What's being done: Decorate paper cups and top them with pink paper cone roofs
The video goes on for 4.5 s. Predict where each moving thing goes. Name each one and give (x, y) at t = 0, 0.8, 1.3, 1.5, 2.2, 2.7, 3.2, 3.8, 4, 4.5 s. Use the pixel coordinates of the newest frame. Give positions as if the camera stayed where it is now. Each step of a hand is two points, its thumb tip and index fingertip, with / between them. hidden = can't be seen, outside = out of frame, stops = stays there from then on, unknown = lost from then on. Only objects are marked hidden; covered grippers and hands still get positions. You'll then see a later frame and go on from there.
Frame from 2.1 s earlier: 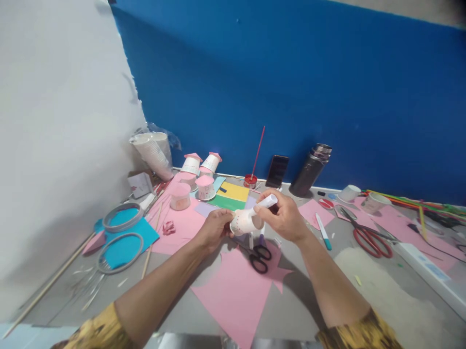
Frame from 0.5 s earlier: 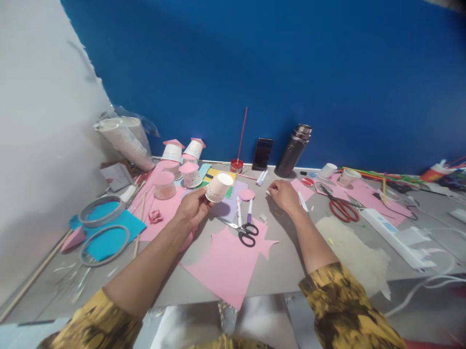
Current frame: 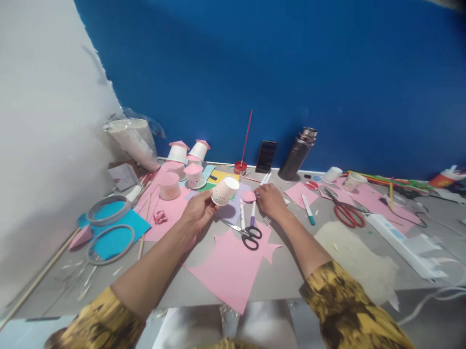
white patterned paper cup: (225, 191) (234, 199) (234, 201) (238, 208) (237, 209) (234, 203) (235, 204) (236, 209) (236, 210) (236, 205)
pink paper cone roof: (248, 196) (241, 185) (240, 190) (245, 196) (243, 198) (236, 189) (239, 191) (242, 197) (242, 198) (238, 191)
left hand: (215, 191)/(217, 189) (225, 200)/(228, 198) (226, 201)/(230, 199) (232, 205)/(236, 205) (233, 206)/(236, 207) (227, 200)/(231, 198) (230, 199)/(231, 198) (233, 202)/(235, 202) (233, 203)/(236, 203) (229, 200)/(231, 199)
right hand: (258, 196)/(255, 194) (255, 187)/(247, 186) (257, 190)/(251, 177) (253, 194)/(244, 177) (247, 194)/(238, 188) (256, 186)/(251, 180) (248, 195)/(247, 176) (246, 198)/(240, 188) (251, 196)/(245, 180) (251, 193)/(246, 186)

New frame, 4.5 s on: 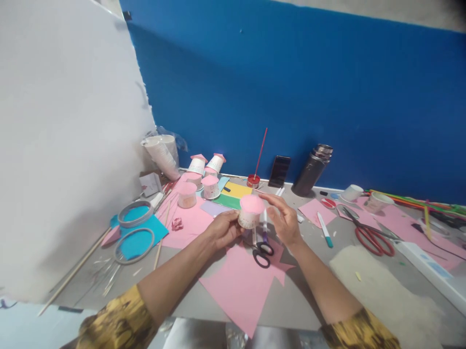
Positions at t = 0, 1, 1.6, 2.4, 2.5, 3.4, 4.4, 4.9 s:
white patterned paper cup: (249, 217) (229, 187) (243, 201) (238, 199) hidden hidden hidden hidden
pink paper cone roof: (252, 204) (231, 171) (244, 188) (242, 190) stops
black-handled scissors: (259, 252) (256, 251) (266, 204) (274, 205) (269, 211) (268, 212) (266, 212) (264, 214)
left hand: (243, 212)/(245, 211) (222, 194)/(220, 194) (245, 209)/(242, 203) (238, 201)/(234, 199) stops
right hand: (265, 206)/(260, 199) (270, 257)/(270, 258) (260, 210)/(260, 209) (276, 202)/(263, 212) (274, 208)/(258, 220) (271, 212)/(258, 228) (264, 212)/(259, 228) (258, 215)/(260, 231)

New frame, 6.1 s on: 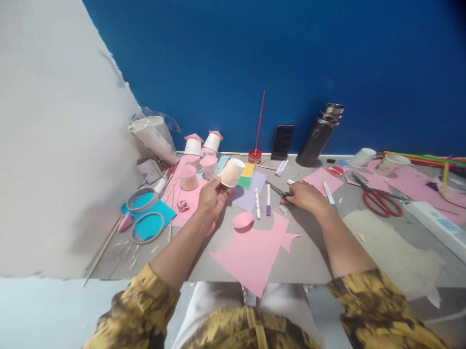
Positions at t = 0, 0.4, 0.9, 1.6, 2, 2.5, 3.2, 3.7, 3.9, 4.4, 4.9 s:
white patterned paper cup: (232, 173) (233, 172) (240, 176) (251, 191) (254, 196) (255, 199) (255, 201) (256, 202) (256, 202) (254, 194) (254, 200)
pink paper cone roof: (243, 221) (243, 221) (261, 178) (261, 180) (260, 185) (260, 188) (263, 194) (262, 195) (261, 191) (251, 181) (244, 196)
left hand: (221, 177)/(222, 176) (223, 176)/(221, 177) (232, 181)/(229, 182) (243, 192)/(245, 192) (246, 194)/(249, 193) (249, 195)/(250, 196) (252, 198)/(250, 200) (251, 199)/(251, 200) (249, 198)/(249, 199) (246, 192)/(250, 191) (257, 201)/(257, 182)
right hand: (284, 201)/(292, 201) (282, 204)/(282, 201) (271, 183)/(270, 187) (268, 181)/(269, 180) (273, 179)/(269, 167) (262, 189)/(257, 180) (254, 200)/(253, 184) (255, 203)/(250, 187) (264, 195)/(258, 173) (248, 203)/(251, 183) (246, 210)/(245, 192)

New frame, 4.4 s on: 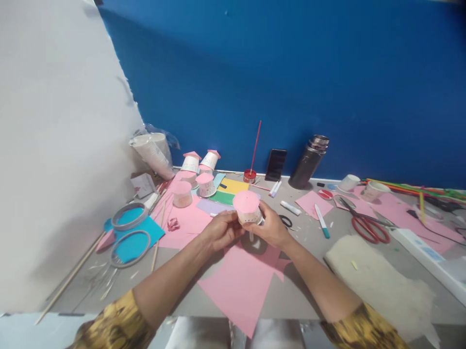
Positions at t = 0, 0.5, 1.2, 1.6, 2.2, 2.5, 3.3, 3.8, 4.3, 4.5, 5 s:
white patterned paper cup: (249, 215) (249, 222) (250, 227) (224, 211) (238, 219) (237, 220) (233, 225) stops
pink paper cone roof: (246, 202) (239, 217) (242, 221) (219, 198) (233, 206) (233, 208) (232, 213) stops
left hand: (241, 212)/(245, 211) (252, 222)/(253, 203) (249, 219)/(252, 214) (229, 196)/(229, 194) (245, 208)/(245, 206) (247, 217)/(244, 215) (233, 225)/(235, 195) (233, 226)/(232, 194) (233, 226)/(234, 195) (234, 226)/(235, 196) (232, 215)/(233, 204)
right hand: (243, 224)/(246, 204) (240, 231)/(240, 212) (238, 239)/(235, 216) (251, 214)/(253, 199) (252, 215)/(252, 204) (253, 215)/(253, 205) (241, 214)/(237, 201) (232, 211)/(226, 204) (234, 213)/(228, 207) (234, 213)/(227, 206) (239, 210)/(238, 200)

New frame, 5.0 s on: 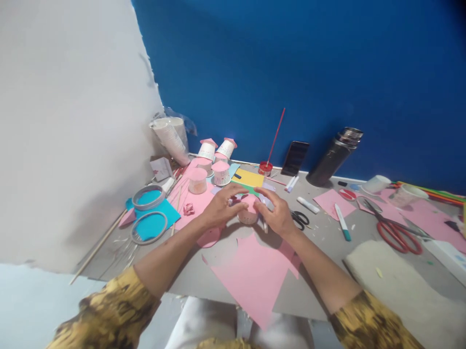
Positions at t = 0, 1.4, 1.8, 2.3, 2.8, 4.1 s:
left hand: (248, 205)/(250, 193) (245, 205)/(245, 207) (244, 202)/(244, 209) (244, 204)/(244, 210) (246, 201)/(247, 203) (245, 199)/(248, 199)

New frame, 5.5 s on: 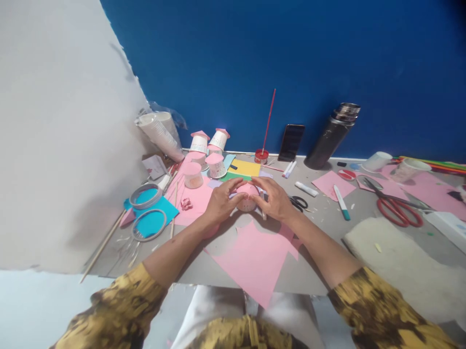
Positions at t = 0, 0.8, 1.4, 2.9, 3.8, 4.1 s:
white patterned paper cup: (246, 202) (245, 203) (243, 187) (254, 183) (254, 188) (251, 186)
pink paper cone roof: (247, 190) (246, 191) (230, 175) (234, 193) (256, 207) (255, 208)
left hand: (245, 193)/(245, 180) (250, 205)/(236, 169) (238, 188)/(237, 169) (239, 181)/(242, 183) (268, 194)/(256, 181) (264, 192)/(253, 176)
right hand: (251, 195)/(248, 179) (265, 180)/(266, 167) (257, 192)/(252, 182) (265, 182)/(256, 176) (316, 183)/(314, 188) (304, 185)/(308, 189)

